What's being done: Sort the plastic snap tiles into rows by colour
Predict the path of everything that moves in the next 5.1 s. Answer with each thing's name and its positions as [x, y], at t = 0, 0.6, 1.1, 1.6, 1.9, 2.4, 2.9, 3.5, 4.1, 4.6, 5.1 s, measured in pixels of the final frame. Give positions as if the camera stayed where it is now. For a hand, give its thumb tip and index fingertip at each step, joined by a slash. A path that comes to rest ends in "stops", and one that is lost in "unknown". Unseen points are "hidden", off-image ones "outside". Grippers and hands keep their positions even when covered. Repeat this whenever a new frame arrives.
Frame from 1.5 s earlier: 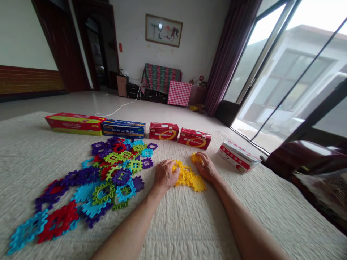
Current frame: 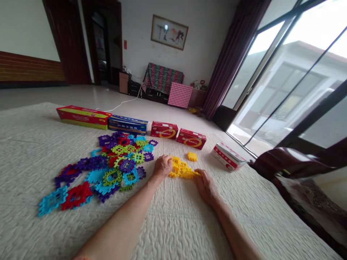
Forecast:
yellow snap tile: [190, 174] [200, 174] [197, 156] [192, 155] [192, 156] [191, 155] [193, 155] [194, 155] [194, 155] hidden hidden
yellow snap tile: hidden [187, 174] [187, 174] [187, 174] [187, 174] [187, 174] [187, 174] [186, 173] [198, 171] [197, 155] [195, 155]
right hand: [199, 177]/[195, 172] [198, 176]/[202, 167] [197, 161]/[197, 153] [194, 161]/[192, 151] [192, 161]/[189, 150] [192, 160]/[189, 152] [194, 160]/[192, 151] [193, 172]/[190, 170] [204, 174]/[201, 171] [198, 160]/[197, 155] [195, 162]/[193, 148]

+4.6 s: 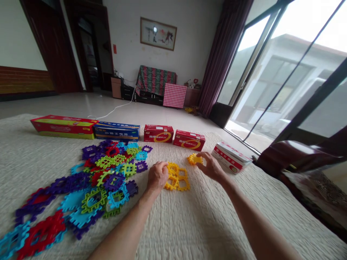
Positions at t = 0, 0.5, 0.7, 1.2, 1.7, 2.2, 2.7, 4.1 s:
yellow snap tile: [183, 185] [183, 185] [183, 185] [183, 185] [183, 185] [181, 179] [193, 175] [198, 166]
left hand: [164, 167]/[169, 165] [164, 168]/[169, 166] [164, 168]/[169, 166] [164, 167]/[169, 166] [164, 167]/[169, 165] [167, 179]/[172, 171] [166, 186]/[172, 179] [164, 185]/[170, 178]
right hand: [198, 164]/[197, 159] [195, 166]/[191, 151] [195, 165]/[190, 152] [194, 165]/[187, 153] [193, 187]/[183, 178] [186, 186]/[181, 181] [200, 176]/[195, 170] [201, 172]/[196, 160]

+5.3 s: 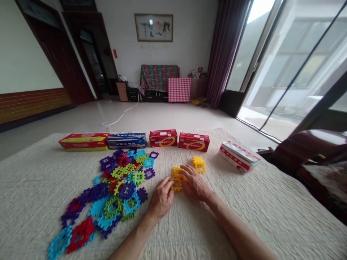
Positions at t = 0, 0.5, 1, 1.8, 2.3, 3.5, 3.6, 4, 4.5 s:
yellow snap tile: [177, 172] [177, 173] [203, 186] [201, 169] [200, 168] [200, 168] [200, 168] hidden hidden
yellow snap tile: [188, 178] [188, 178] [188, 178] [188, 178] [187, 177] [189, 186] [190, 186] [200, 169] [200, 167]
left hand: [170, 190]/[175, 181] [170, 190]/[174, 181] [168, 169]/[173, 167] [166, 170]/[172, 169] [165, 169]/[172, 167] [173, 171]/[176, 172] [173, 171]/[176, 172] [173, 171]/[176, 172] [171, 171]/[176, 169]
right hand: [186, 182]/[178, 175] [184, 177]/[178, 175] [206, 184]/[198, 178] [204, 174]/[198, 163] [191, 184]/[185, 176] [196, 192]/[186, 185] [196, 191]/[185, 183] [203, 174]/[199, 165] [198, 180]/[190, 172]

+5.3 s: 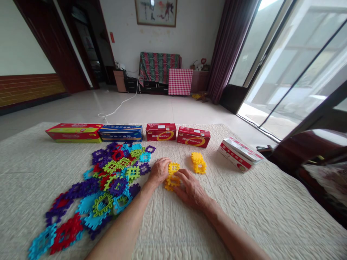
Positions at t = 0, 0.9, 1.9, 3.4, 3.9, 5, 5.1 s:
yellow snap tile: [173, 182] [180, 181] [200, 166] [200, 165] hidden hidden hidden
yellow snap tile with cross grid: [173, 168] [173, 168] [176, 170] [191, 172] [199, 171] stops
left hand: [166, 164]/[172, 162] [172, 170]/[176, 164] [174, 172]/[178, 164] [176, 168]/[178, 165] [176, 168]/[178, 165] [173, 163]/[176, 160] [173, 163]/[176, 160]
right hand: [177, 187]/[174, 176] [181, 188]/[178, 175] [191, 181]/[183, 172] [195, 181]/[190, 167] [204, 179]/[198, 164] [182, 183]/[178, 173] [182, 184]/[179, 171]

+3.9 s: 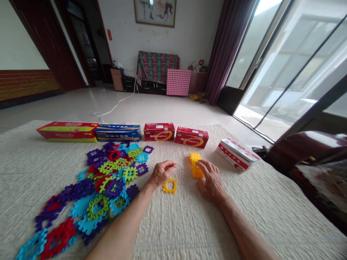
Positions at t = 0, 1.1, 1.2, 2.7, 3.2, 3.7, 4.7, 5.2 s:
yellow snap tile: [170, 186] [176, 185] [177, 185] [197, 175] stops
green snap tile: hidden hidden hidden [129, 175] [129, 175] [129, 174] [161, 172] [160, 173]
green snap tile: hidden hidden hidden [119, 164] [119, 164] [121, 164] [144, 165] [152, 172]
left hand: [174, 169]/[177, 165] [172, 164]/[174, 161] [171, 164]/[174, 161] [171, 165]/[174, 163] [156, 167]/[163, 164] [116, 170]/[122, 158] [141, 168]/[148, 161] [145, 159]/[149, 153]
right hand: [203, 180]/[196, 165] [180, 184]/[177, 174] [180, 185]/[177, 172] [200, 181]/[198, 170] [188, 183]/[184, 174] [137, 180]/[130, 170] [166, 179]/[163, 167] [165, 181]/[160, 167]

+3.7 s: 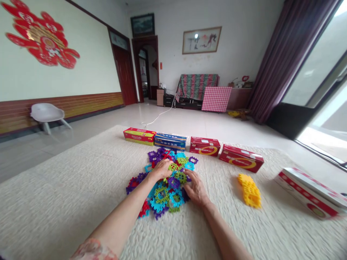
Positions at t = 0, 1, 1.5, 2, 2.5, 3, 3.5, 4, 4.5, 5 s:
green snap tile: [182, 177] [210, 184] [209, 185] [206, 185] [209, 184] [208, 183] [214, 184] stops
green snap tile: [173, 168] [195, 173] [202, 181] stops
light blue snap tile: [189, 166] hidden hidden [190, 167] [199, 168] stops
green snap tile: hidden hidden [168, 179] [168, 179] [168, 179] [168, 179] [167, 178] [169, 180] [175, 167] [193, 168]
left hand: [170, 171]/[173, 163] [192, 175]/[197, 171] [194, 168]/[197, 164] [183, 163]/[184, 164] [194, 162]/[195, 164] [183, 161]/[184, 162] [152, 168]/[151, 163] [156, 168]/[156, 161] [165, 161]/[166, 155] [165, 170]/[169, 167]
right hand: [188, 185]/[183, 174] [214, 192]/[211, 180] [214, 194]/[209, 179] [203, 191]/[203, 183] [208, 188]/[208, 182] [208, 189]/[204, 179] [168, 183]/[167, 174] [167, 183]/[168, 174] [178, 170]/[179, 165] [191, 169]/[195, 163]

